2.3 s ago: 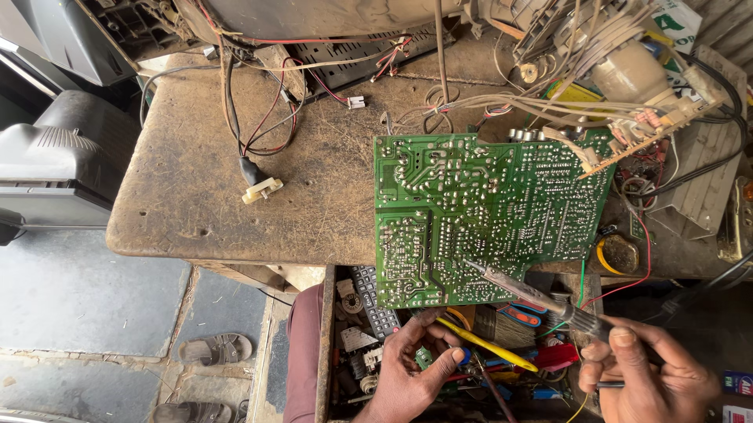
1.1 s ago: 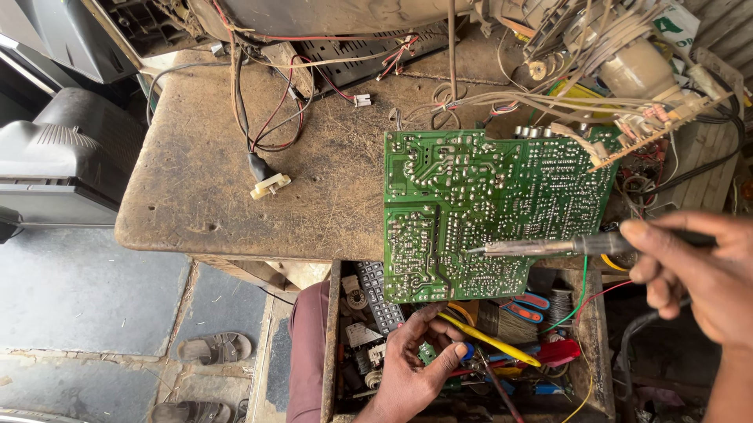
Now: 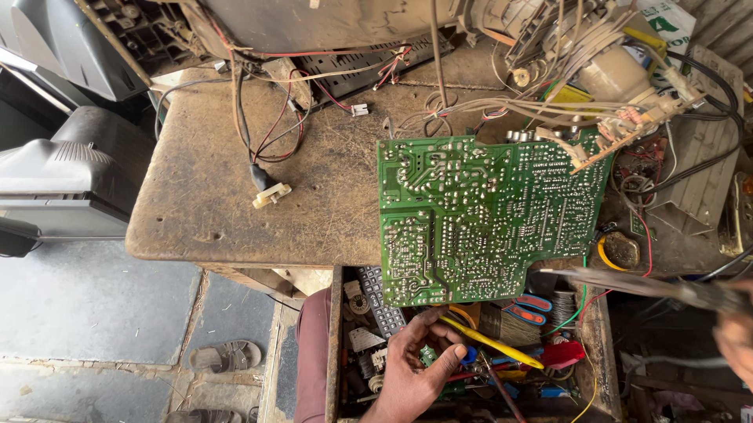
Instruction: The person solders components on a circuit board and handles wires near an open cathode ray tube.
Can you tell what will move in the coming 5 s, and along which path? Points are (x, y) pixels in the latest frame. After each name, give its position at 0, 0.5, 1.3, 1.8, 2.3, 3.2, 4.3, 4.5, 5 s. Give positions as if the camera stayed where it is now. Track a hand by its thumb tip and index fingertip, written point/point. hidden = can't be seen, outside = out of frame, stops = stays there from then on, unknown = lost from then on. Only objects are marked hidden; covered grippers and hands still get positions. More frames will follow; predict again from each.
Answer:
soldering iron: (676, 291) (743, 325) (691, 257) stops
paper-taped strip of capacitors: hidden (556, 202) (556, 202) (563, 242) (572, 290) (475, 359) hidden hidden (229, 373)
left hand: (462, 348)/(448, 310) (418, 354)/(404, 313) (417, 339)/(400, 301) (416, 329)/(399, 298) (447, 356)/(444, 322) (489, 382)/(472, 320) (517, 419)/(513, 406) outside/(514, 411) (195, 349)/(180, 339)
right hand: (710, 291)/(695, 298) outside (645, 228)/(666, 207) (594, 198)/(594, 188) (627, 299)/(614, 283) (502, 361)/(500, 341) (495, 413)/(513, 411) (513, 412)/(522, 406) (617, 401)/(614, 392)

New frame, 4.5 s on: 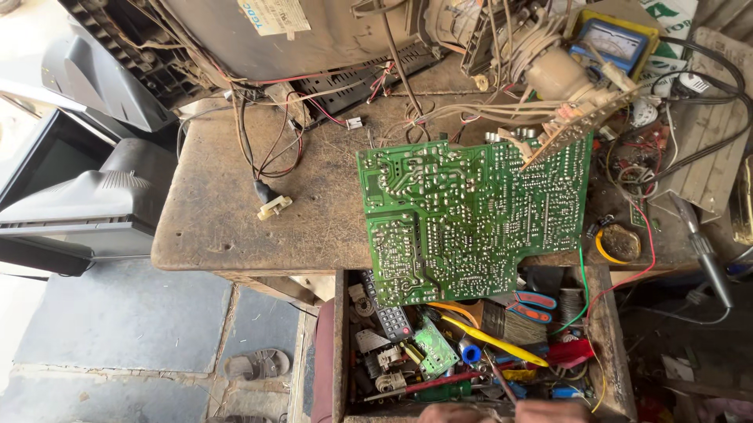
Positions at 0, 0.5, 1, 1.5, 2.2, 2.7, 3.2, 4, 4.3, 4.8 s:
paper-taped strip of capacitors: hidden (248, 367) (483, 370) (637, 170) (580, 170) stops
left hand: (504, 414)/(503, 396) (214, 343)/(204, 336) (475, 364)/(471, 344) (466, 361)/(458, 346) (491, 358)/(487, 329) (480, 360)/(479, 361) (483, 359)/(485, 355) (476, 350)/(474, 350) (474, 345)/(476, 351) (479, 359)/(469, 326)
right hand: (525, 408)/(535, 402) (637, 395)/(635, 387) (497, 378)/(495, 368) (657, 182)/(654, 183) (506, 362)/(496, 341) (494, 373)/(498, 353) (498, 372)/(504, 352) (495, 362)/(493, 359) (494, 359)/(490, 362) (493, 366)/(486, 360)

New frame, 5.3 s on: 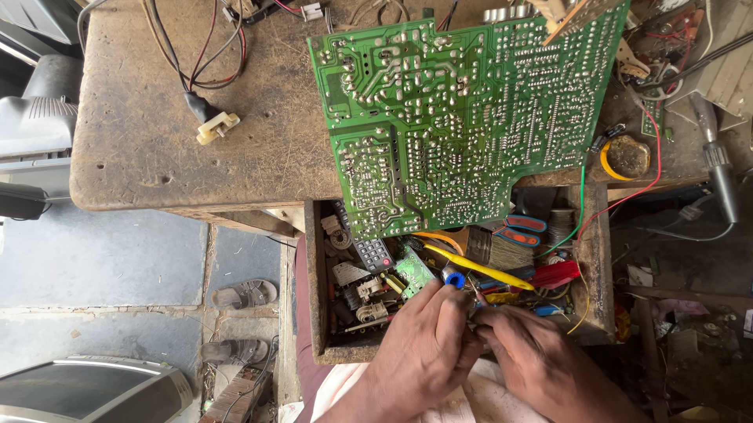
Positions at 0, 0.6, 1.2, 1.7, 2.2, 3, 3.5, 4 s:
small capacitor: (473, 317) (561, 315) (494, 308) (466, 325) (519, 319) (467, 345) (553, 306) (468, 343)
left hand: (480, 337)/(470, 306) (326, 316)/(318, 296) (445, 328)/(441, 294) (459, 351)/(458, 321) (362, 328)/(361, 321) (443, 350)/(430, 338) (380, 334)/(379, 322) (451, 353)/(453, 336)
right hand: (495, 341)/(486, 319) (583, 328)/(566, 325) (512, 304)/(490, 305) (475, 333)/(474, 323) (524, 323)/(523, 311) (473, 342)/(470, 330) (567, 318)/(558, 301) (473, 339)/(471, 329)

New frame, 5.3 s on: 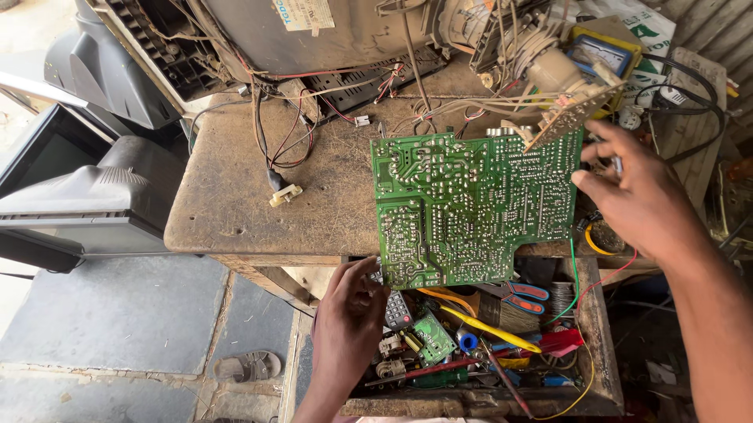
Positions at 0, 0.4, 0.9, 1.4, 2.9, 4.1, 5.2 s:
large green and brown TV circuit board: (473, 207) (470, 211) (472, 261) (486, 265) (434, 226) (428, 230) (428, 230)
small capacitor: (616, 167) (628, 176) (644, 189) (662, 205) hidden (425, 307) (420, 301)
left hand: (385, 289)/(375, 259) (388, 287)/(384, 267) (376, 330)/(367, 331) (356, 346)/(351, 338) (401, 323)/(392, 312) (408, 317)/(407, 326) (397, 315)/(397, 326)
right hand: (574, 178)/(592, 124) (575, 168)/(577, 131) (596, 222)/(599, 178) (607, 213)/(630, 189) (577, 251)/(566, 223) (441, 314)/(433, 295) (438, 305)/(427, 286)

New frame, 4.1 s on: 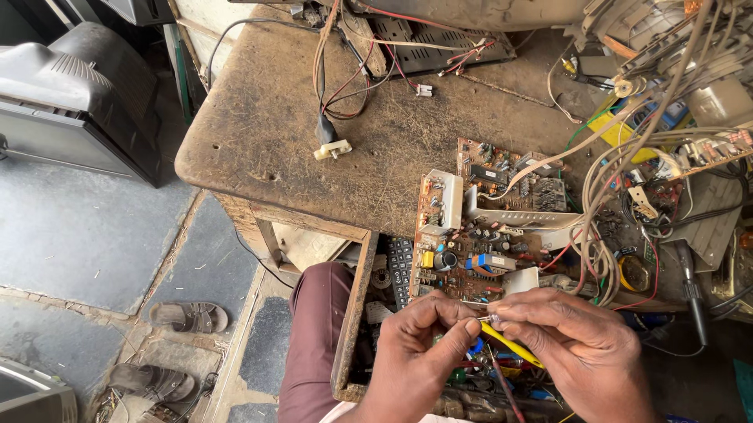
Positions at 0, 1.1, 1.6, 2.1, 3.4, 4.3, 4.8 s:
small capacitor: (493, 318) (489, 311) (494, 308) (496, 311) (468, 226) (461, 223) (461, 223)
left hand: (474, 326)/(469, 335) (465, 322)/(460, 334) (467, 316)/(475, 331) (472, 329)/(471, 311) (418, 313)/(402, 294) (418, 308)/(408, 290) (417, 307)/(409, 291)
right hand: (506, 328)/(503, 308) (506, 319)/(501, 297) (505, 317)/(498, 292) (505, 318)/(502, 301) (493, 245)/(486, 227) (481, 235)/(474, 220) (481, 236)/(477, 219)

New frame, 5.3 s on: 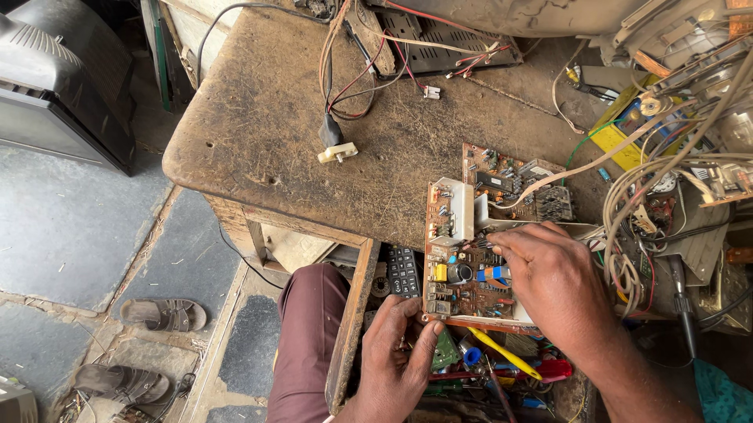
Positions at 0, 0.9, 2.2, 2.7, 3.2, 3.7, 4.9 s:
large green and brown TV circuit board: (509, 244) (514, 243) (519, 252) (513, 249) (486, 247) (495, 242) (539, 297)
small capacitor: (484, 242) (487, 241) (501, 242) (516, 240) (516, 240) (516, 240) hidden
left hand: (438, 323)/(429, 303) (449, 330)/(433, 300) (462, 332)/(447, 308) (456, 332)/(435, 302) (436, 329)/(429, 300) (445, 321)/(439, 297) (445, 332)/(430, 273)
right hand: (503, 252)/(497, 235) (510, 249)/(497, 235) (501, 250)/(510, 246) (600, 324)/(581, 303) (580, 234)/(586, 209) (554, 233)/(557, 202) (653, 285)/(671, 234)

